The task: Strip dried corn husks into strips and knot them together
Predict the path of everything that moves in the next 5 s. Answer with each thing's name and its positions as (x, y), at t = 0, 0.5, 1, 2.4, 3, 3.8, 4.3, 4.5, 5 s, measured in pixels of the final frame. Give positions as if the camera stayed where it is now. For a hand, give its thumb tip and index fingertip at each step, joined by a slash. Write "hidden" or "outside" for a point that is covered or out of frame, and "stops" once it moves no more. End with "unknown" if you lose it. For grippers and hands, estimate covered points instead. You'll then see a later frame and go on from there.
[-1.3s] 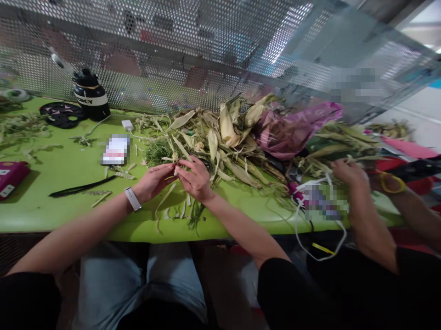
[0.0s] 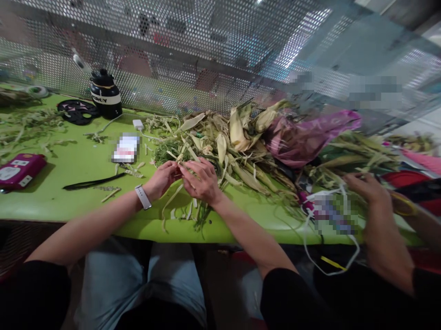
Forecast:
knotted corn husk cord: (179, 163) (185, 170) (193, 173) (187, 170) (186, 170) (156, 137) (158, 137) (161, 141) (159, 142)
long curved husk strip: (170, 201) (170, 201) (170, 201) (170, 201) (170, 201) (173, 198) (197, 168) hidden hidden
left hand: (181, 165)/(176, 168) (187, 170)/(180, 176) (192, 176)/(189, 183) (184, 174)/(183, 178) (184, 175)/(183, 178) (156, 137)/(154, 140) (155, 140)/(158, 140) (157, 141)/(159, 142) (159, 144)/(158, 145)
right hand: (185, 181)/(177, 171) (188, 173)/(185, 162) (194, 173)/(192, 176) (188, 178)/(184, 169) (189, 177)/(183, 170) (186, 183)/(186, 179) (202, 157)/(202, 160) (207, 153)/(208, 150) (194, 180)/(200, 181)

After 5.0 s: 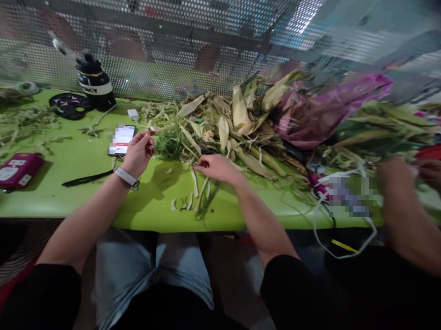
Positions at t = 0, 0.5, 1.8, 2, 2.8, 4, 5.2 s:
knotted corn husk cord: (151, 131) (158, 136) (155, 137) (154, 134) (149, 129) (133, 119) (140, 121)
straight pale husk strip: (195, 182) (193, 178) (186, 185) stops
short pale husk strip: hidden hidden (190, 146) (175, 142) (196, 143) (222, 95) hidden
left hand: (152, 134)/(151, 135) (158, 140)/(158, 143) (157, 140)/(157, 144) (156, 141)/(157, 144) (150, 133)/(149, 136) (134, 121)/(133, 122) (142, 123)/(139, 126)
right hand: (193, 169)/(199, 169) (191, 176)/(198, 176) (190, 146)/(194, 143) (174, 148)/(177, 145) (199, 133)/(199, 134) (219, 83)/(218, 97) (169, 151)/(173, 155)

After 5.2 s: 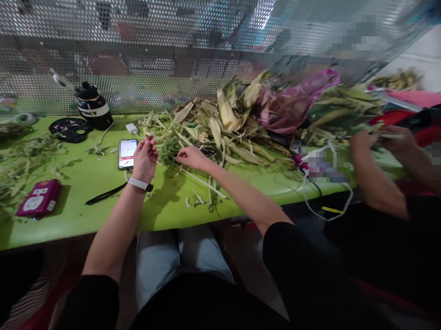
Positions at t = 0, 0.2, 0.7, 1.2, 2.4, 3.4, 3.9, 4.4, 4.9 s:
knotted corn husk cord: (150, 137) (150, 137) (155, 139) (170, 146) (153, 138) (160, 137) (163, 140) (173, 150) (178, 150)
black-handled scissors: hidden hidden hidden hidden (196, 170) (207, 154) hidden hidden hidden
thin pale husk strip: (185, 140) (185, 140) (182, 139) (172, 157) (190, 146) (190, 146) (190, 146) (188, 145) (185, 144)
left hand: (151, 138)/(150, 141) (152, 139)/(151, 141) (154, 141)/(154, 143) (167, 145)/(166, 146) (151, 141)/(152, 142) (158, 144)/(158, 144) (164, 148)/(163, 144) (171, 153)/(171, 149) (173, 155)/(172, 152)
right hand: (176, 158)/(179, 161) (179, 157)/(184, 161) (179, 145)/(186, 149) (167, 159)/(174, 163) (192, 166)/(196, 173) (206, 158)/(210, 154) (179, 155)/(173, 148) (176, 159)/(175, 153) (177, 154)/(181, 154)

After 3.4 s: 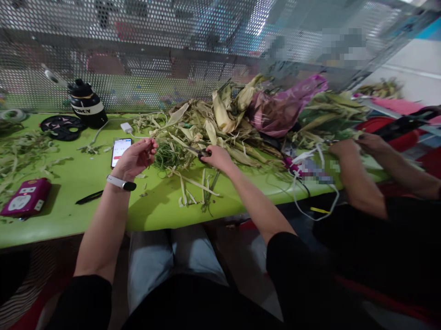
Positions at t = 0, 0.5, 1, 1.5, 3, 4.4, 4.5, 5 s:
knotted corn husk cord: (154, 136) (157, 139) (167, 150) (172, 150) (174, 151) (173, 153) (173, 153) (170, 150)
thin pale husk strip: (183, 144) (183, 144) (181, 144) (179, 144) (176, 139) stops
left hand: (151, 143)/(151, 143) (157, 148)/(157, 143) (165, 152)/(165, 148) (167, 155)/(166, 151) (171, 158)/(170, 159) (167, 158)/(167, 159) stops
right hand: (200, 159)/(204, 154) (172, 155)/(167, 148) (169, 158)/(169, 152) (171, 154)/(175, 153) (179, 143)/(182, 152) (181, 141)/(185, 150) (181, 141)/(184, 150) (182, 147)/(186, 153)

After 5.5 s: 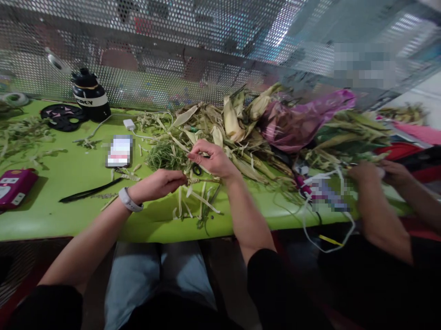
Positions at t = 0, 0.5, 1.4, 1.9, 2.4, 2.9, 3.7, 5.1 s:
knotted corn husk cord: (193, 180) (164, 150) (164, 160) (194, 182) (172, 154) (175, 155) (171, 152) (173, 154)
thin pale husk strip: (179, 144) (171, 156) (178, 149) (182, 145) hidden hidden hidden hidden
left hand: (184, 183)/(184, 188) (163, 151)/(160, 157) (164, 161)/(163, 167) (185, 185)/(186, 189) (171, 155)/(166, 161) (173, 160)/(171, 165) (169, 154)/(168, 158) (169, 160)/(171, 163)
right hand: (188, 157)/(192, 161) (169, 162)/(173, 170) (164, 172)/(165, 176) (189, 155)/(193, 164) (179, 149)/(181, 158) (174, 157)/(176, 168) (171, 161)/(174, 159) (171, 164)/(179, 172)

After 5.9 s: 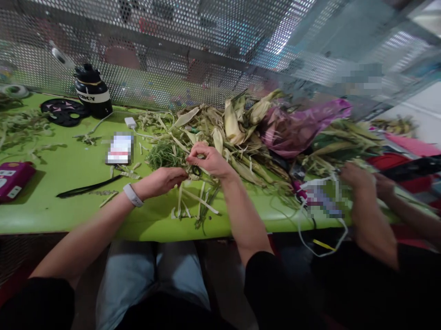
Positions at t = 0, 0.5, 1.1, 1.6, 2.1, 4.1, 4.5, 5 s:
knotted corn husk cord: (192, 176) (169, 151) (173, 156) (170, 151) (173, 152) (172, 147) (172, 149) (174, 151)
left hand: (183, 178)/(185, 181) (167, 154)/(165, 157) (172, 158)/(172, 162) (172, 155)/(170, 156) (173, 156)/(171, 156) (170, 156)/(170, 155) (171, 157)/(170, 155) (175, 161)/(170, 151)
right hand: (185, 158)/(190, 162) (173, 158)/(177, 165) (177, 154)/(177, 165) (170, 156)/(176, 160) (166, 161)/(179, 157) unknown

